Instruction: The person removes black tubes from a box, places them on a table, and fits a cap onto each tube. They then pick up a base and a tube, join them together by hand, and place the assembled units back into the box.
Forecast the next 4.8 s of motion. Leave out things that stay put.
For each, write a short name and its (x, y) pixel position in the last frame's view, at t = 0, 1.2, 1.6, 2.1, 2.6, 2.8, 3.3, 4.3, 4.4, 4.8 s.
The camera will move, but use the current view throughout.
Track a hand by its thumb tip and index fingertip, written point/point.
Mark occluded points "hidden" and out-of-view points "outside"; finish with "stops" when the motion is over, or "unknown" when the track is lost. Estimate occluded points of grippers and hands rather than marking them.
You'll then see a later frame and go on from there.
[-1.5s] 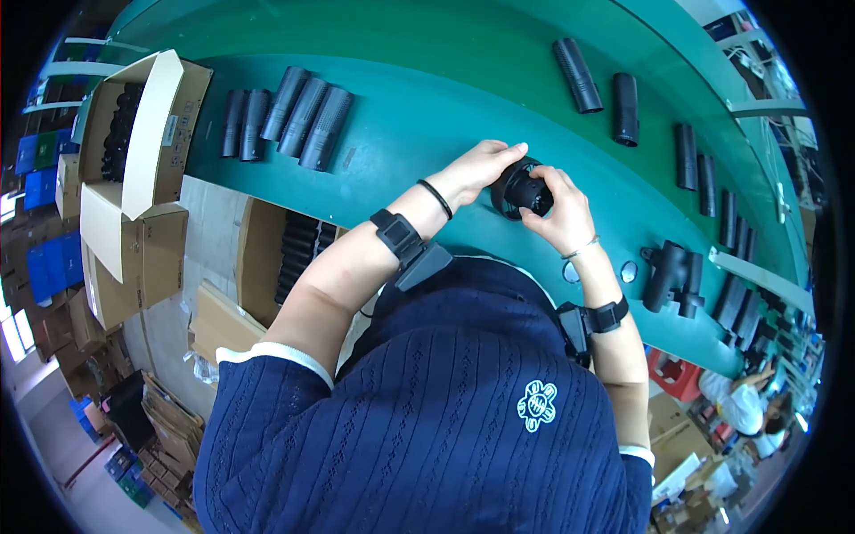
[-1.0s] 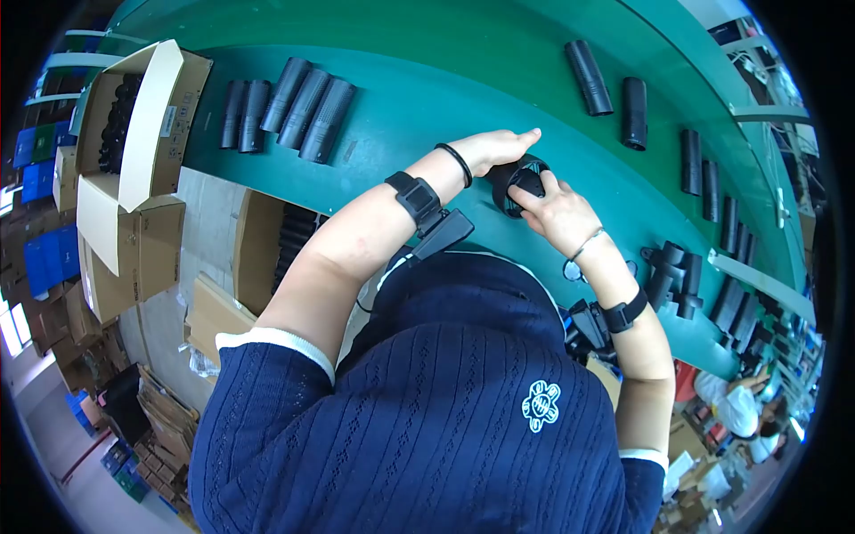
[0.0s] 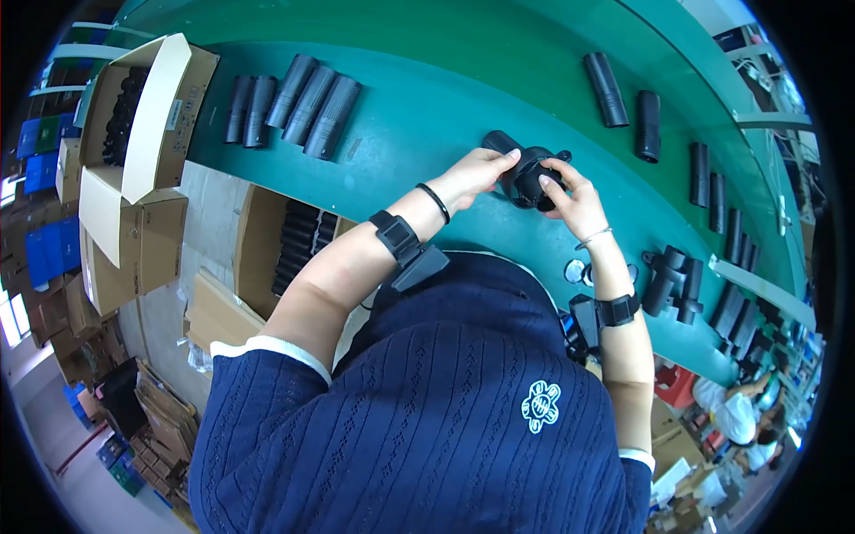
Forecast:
black tube with ring mount: (528, 172) (562, 167) (584, 169) (591, 85) stops
black tube with ring mount: (663, 279) (663, 279) (663, 279) (663, 279) (663, 253) (618, 226) (524, 163) (540, 178) (539, 176) (511, 183)
left hand: (519, 151)/(519, 170) (564, 170)/(562, 141) (570, 185)/(578, 141) (567, 93)/(554, 62) (567, 107)/(561, 79) (602, 185)/(607, 166) (536, 170)/(533, 135) (551, 192)/(545, 149) (549, 188)/(542, 148) (500, 146)/(507, 173)
right hand: (542, 180)/(544, 164) (574, 182)/(544, 182) (582, 189)/(555, 186) (635, 263)/(644, 257) (659, 290)/(682, 277) (644, 263)/(652, 229) (559, 221)/(573, 204) (541, 234)/(561, 196) (542, 233)/(560, 197) (519, 213)/(540, 179)

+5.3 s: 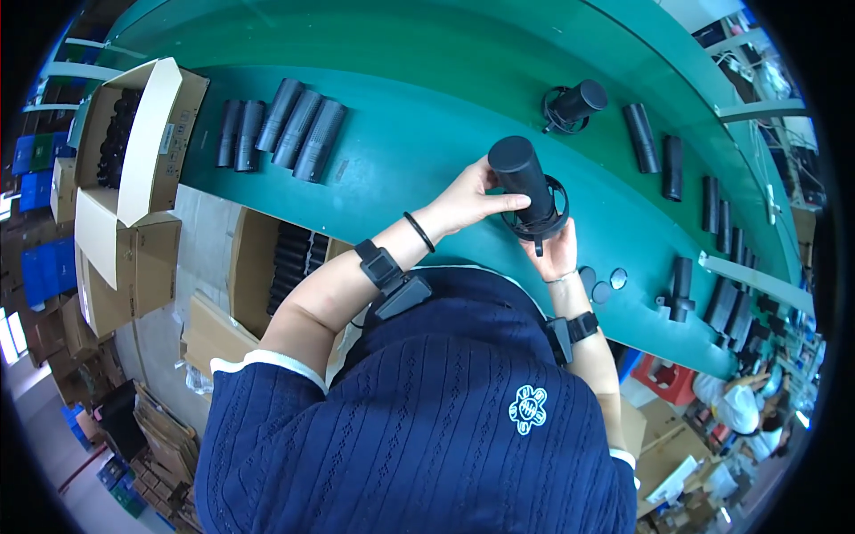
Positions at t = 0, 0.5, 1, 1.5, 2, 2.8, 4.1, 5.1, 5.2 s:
black tube with ring mount: (526, 191) (525, 189) (541, 195) (503, 168) (482, 115) (567, 80) stops
black tube with ring mount: (680, 290) (680, 290) (680, 290) (680, 290) (680, 290) (670, 291) (509, 187) (509, 200) (509, 200)
left hand: (524, 199)/(522, 161) (530, 201)/(523, 158) (546, 204)/(543, 156) (479, 134)/(507, 145) (451, 104)/(476, 106) (507, 68)/(466, 34) (513, 172)/(513, 175) (525, 160)/(510, 176) (528, 158)/(512, 175)
right hand: (557, 211)/(539, 195) (558, 207)/(527, 202) (550, 207)/(510, 220) (553, 199)/(498, 221) (590, 228)/(544, 238) (663, 310)/(677, 314) (527, 237)/(543, 207) (513, 229)/(506, 201) (513, 229)/(501, 204)

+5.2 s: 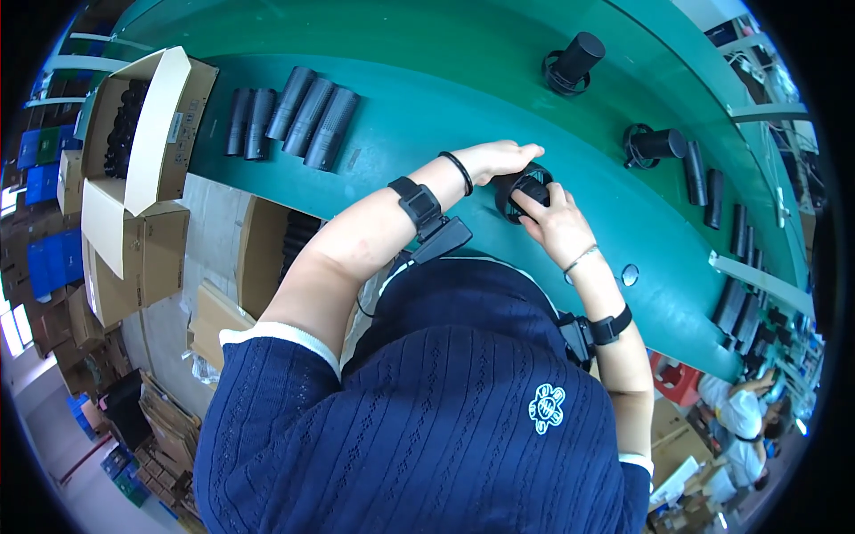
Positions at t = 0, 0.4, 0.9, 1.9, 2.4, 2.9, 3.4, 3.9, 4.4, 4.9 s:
black tube with ring mount: (524, 191) (521, 189) (525, 184) (521, 180) (521, 179) (521, 169) (519, 152) (519, 51) (584, 85) (584, 85)
left hand: (544, 149)/(526, 166) (552, 146)/(532, 170) (523, 163)/(522, 181) (518, 162)/(515, 184) (525, 153)/(519, 177) (514, 146)/(514, 168) (524, 158)/(522, 125) (532, 72)/(518, 50) (538, 111)/(537, 101) (589, 363)/(587, 363)
right hand: (528, 221)/(516, 195) (526, 220)/(511, 191) (535, 198)/(535, 179) (550, 186)/(542, 182) (537, 192)/(549, 181) (556, 170)/(545, 179) (557, 184)/(540, 173) (561, 303)/(558, 292) (544, 377)/(547, 370) (563, 410)/(562, 408)

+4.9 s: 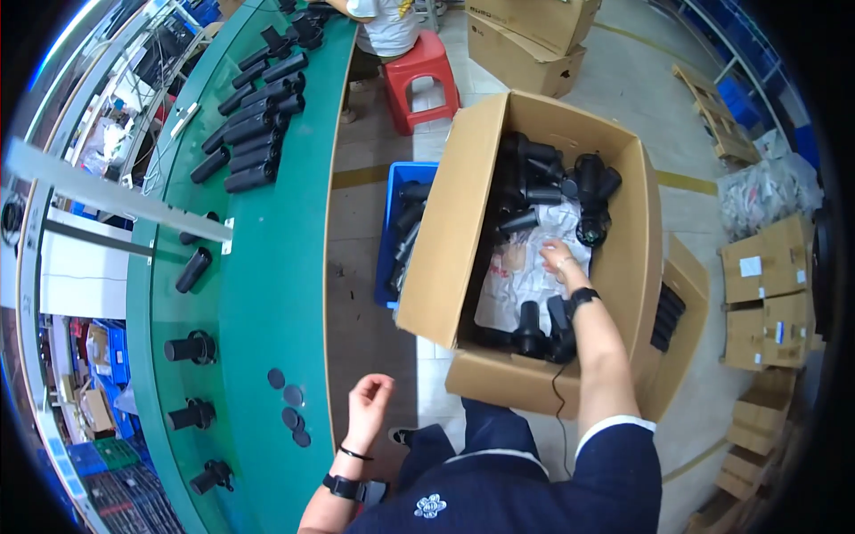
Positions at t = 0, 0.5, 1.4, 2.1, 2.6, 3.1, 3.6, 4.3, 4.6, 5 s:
black tube with ring mount: (513, 223) (532, 227) (497, 316) (463, 324) (336, 431) (293, 521) (285, 508) (273, 491) (264, 492) (255, 494)
black tube with ring mount: hidden hidden hidden (556, 232) (386, 230) (261, 341) (261, 358) stops
black tube with ring mount: hidden hidden hidden (550, 191) (481, 283) (279, 337) (245, 290) (221, 330) stops
left hand: (394, 381)/(397, 381) (508, 326)/(507, 317) (514, 317)/(499, 300) (471, 320)/(459, 305) (327, 430)/(321, 410) (278, 523)/(279, 516) (268, 510)/(273, 505) (252, 500)/(262, 488) (246, 501)/(252, 489) (241, 509)/(236, 502)
right hand: (548, 250)/(548, 247) (546, 229)/(555, 218) (509, 205)/(517, 183) (554, 192)/(565, 194) (437, 239)/(433, 214) (273, 327)/(267, 321) (247, 265)/(240, 254) (221, 296)/(213, 289) (275, 485)/(255, 467) (276, 484)/(247, 469)

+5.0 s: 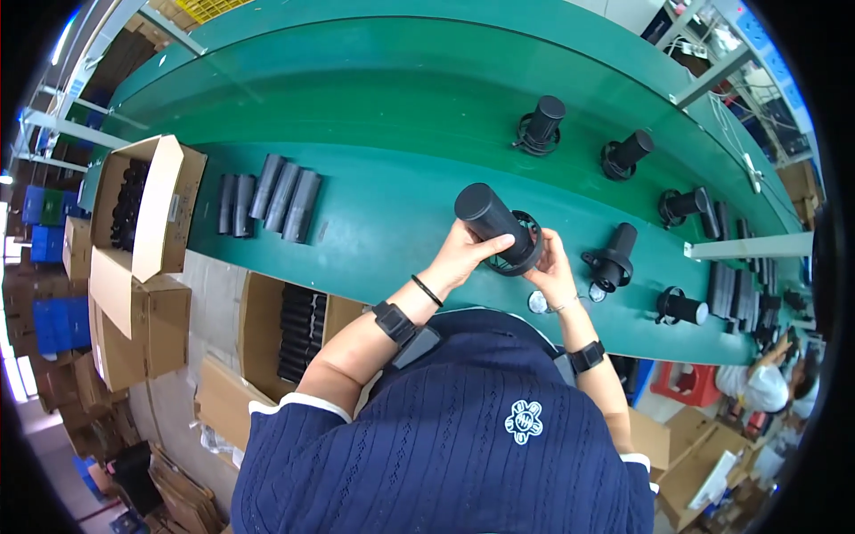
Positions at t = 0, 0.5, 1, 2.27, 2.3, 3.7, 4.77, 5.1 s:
left hand: (509, 239)/(503, 215) (473, 208)/(494, 216) (471, 214)/(495, 223) (484, 222)/(478, 239) (488, 225)/(480, 244) (481, 222)/(486, 232) (496, 192)/(496, 208) (501, 195)/(494, 213)
right hand: (518, 274)/(532, 231) (513, 272)/(525, 235) (507, 273)/(518, 239) (502, 270)/(508, 235) (501, 271)/(506, 236) (498, 255)/(508, 228) (502, 252)/(510, 222) (498, 253)/(504, 221)

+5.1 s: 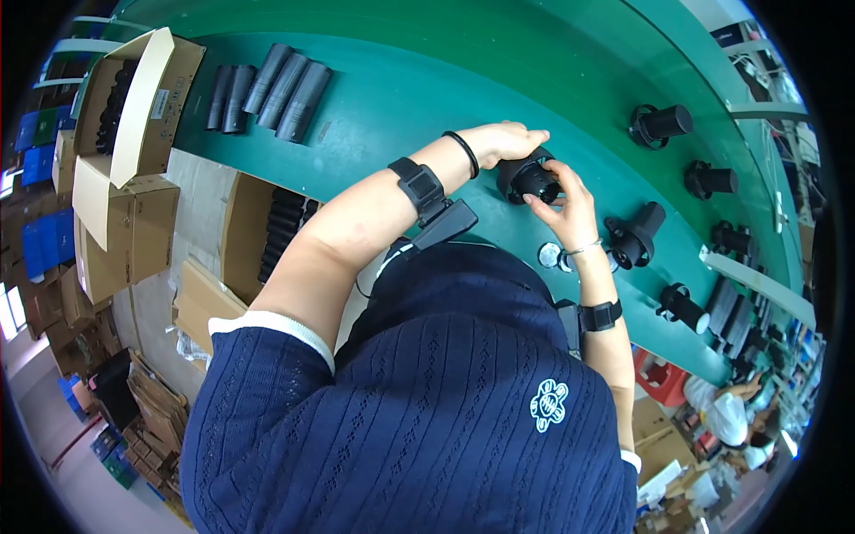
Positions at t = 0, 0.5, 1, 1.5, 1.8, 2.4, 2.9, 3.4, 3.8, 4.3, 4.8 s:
left hand: (548, 134)/(532, 149) (564, 122)/(534, 157) (572, 121)/(532, 151) (569, 121)/(529, 149) (567, 120)/(530, 148) (570, 122)/(529, 148) (566, 115)/(533, 148) (524, 147)/(517, 168) (516, 133)/(519, 159) (512, 145)/(506, 162) (512, 158)/(516, 169)
right hand: (532, 197)/(547, 164) (530, 198)/(533, 169) (537, 194)/(540, 159) (535, 198)/(523, 170) (535, 197)/(523, 172) (535, 198)/(522, 171) (533, 201)/(532, 167) (528, 187)/(537, 161) (526, 182)/(533, 158) (533, 180)/(539, 163) (531, 194)/(539, 172)

